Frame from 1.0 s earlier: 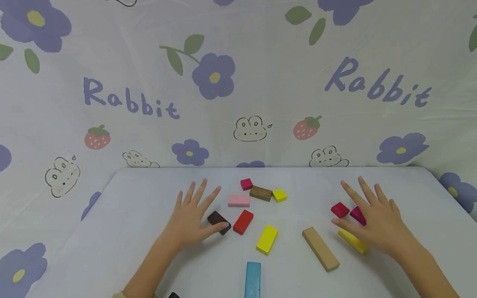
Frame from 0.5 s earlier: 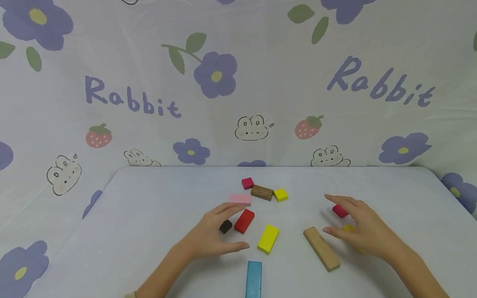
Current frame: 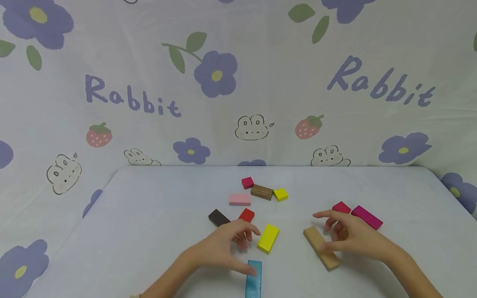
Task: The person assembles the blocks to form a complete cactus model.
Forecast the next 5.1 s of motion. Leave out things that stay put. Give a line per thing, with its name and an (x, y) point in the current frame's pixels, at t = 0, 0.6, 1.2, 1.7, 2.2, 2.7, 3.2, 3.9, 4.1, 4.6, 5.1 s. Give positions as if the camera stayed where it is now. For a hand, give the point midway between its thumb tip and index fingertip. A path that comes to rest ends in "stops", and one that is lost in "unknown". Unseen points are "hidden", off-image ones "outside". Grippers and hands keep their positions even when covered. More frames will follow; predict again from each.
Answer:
long blue block: (253, 281) (254, 282) (254, 283) (261, 282) (278, 279) (289, 277) (288, 274) (289, 273) (289, 273) stops
long tan wooden block: (321, 248) (320, 248) (321, 249) (320, 249) (315, 246) (313, 243) (311, 237) (302, 224) (298, 219) (295, 220) (295, 221)
left hand: (261, 241) (262, 268) (261, 273) (269, 271) (284, 267) (293, 264) (292, 259) (292, 259) stops
right hand: (312, 224) (314, 234) (316, 238) (316, 237) (312, 234) (309, 231) (307, 226) (299, 215) (296, 210) stops

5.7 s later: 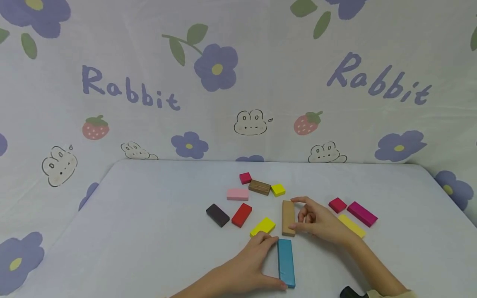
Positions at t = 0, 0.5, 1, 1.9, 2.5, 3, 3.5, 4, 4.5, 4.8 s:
long blue block: (286, 263) (286, 263) (286, 263) (287, 271) (287, 273) stops
long tan wooden block: (288, 218) (285, 221) (283, 222) (283, 227) (283, 230) stops
right hand: (289, 207) (286, 209) (284, 210) (284, 214) (285, 214) (294, 205) (313, 194) (335, 201) (341, 215) (339, 217)

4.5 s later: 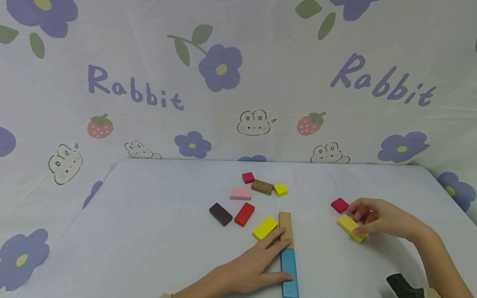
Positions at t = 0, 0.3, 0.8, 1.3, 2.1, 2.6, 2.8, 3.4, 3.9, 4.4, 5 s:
pale yellow rectangular block: (352, 228) (351, 228) (347, 229) (341, 225) (332, 216) (317, 218) (314, 217) (307, 220) stops
right hand: (343, 215) (341, 218) (337, 219) (334, 220) (324, 212) (311, 211) (308, 211) (302, 213) stops

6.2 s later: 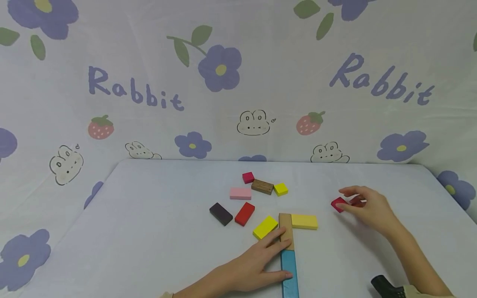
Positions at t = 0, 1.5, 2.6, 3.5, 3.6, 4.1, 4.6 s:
small crimson square block: (339, 204) (328, 204) (298, 202) (286, 203) (286, 203) (285, 204) (285, 207)
right hand: (333, 195) (324, 201) (295, 197) (284, 199) stops

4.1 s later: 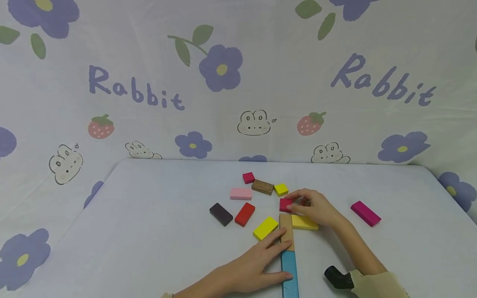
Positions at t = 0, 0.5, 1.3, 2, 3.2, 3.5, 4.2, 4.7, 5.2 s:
right hand: (286, 198) (286, 201) (285, 202) (287, 200) (326, 187) (339, 186) (354, 200) stops

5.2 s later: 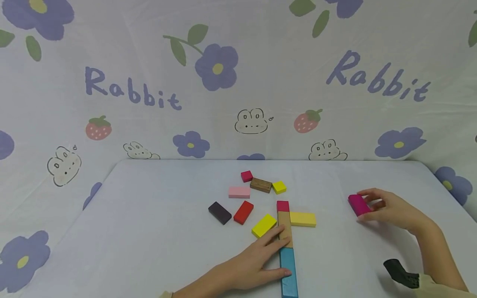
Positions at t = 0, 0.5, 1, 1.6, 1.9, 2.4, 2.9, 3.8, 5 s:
magenta rectangular block: (359, 206) (357, 200) (349, 194) (336, 192) (329, 192) (320, 195) (314, 196) (311, 199) (311, 202)
right hand: (351, 201) (349, 194) (341, 190) (329, 188) (323, 189) (315, 191) (309, 193) stops

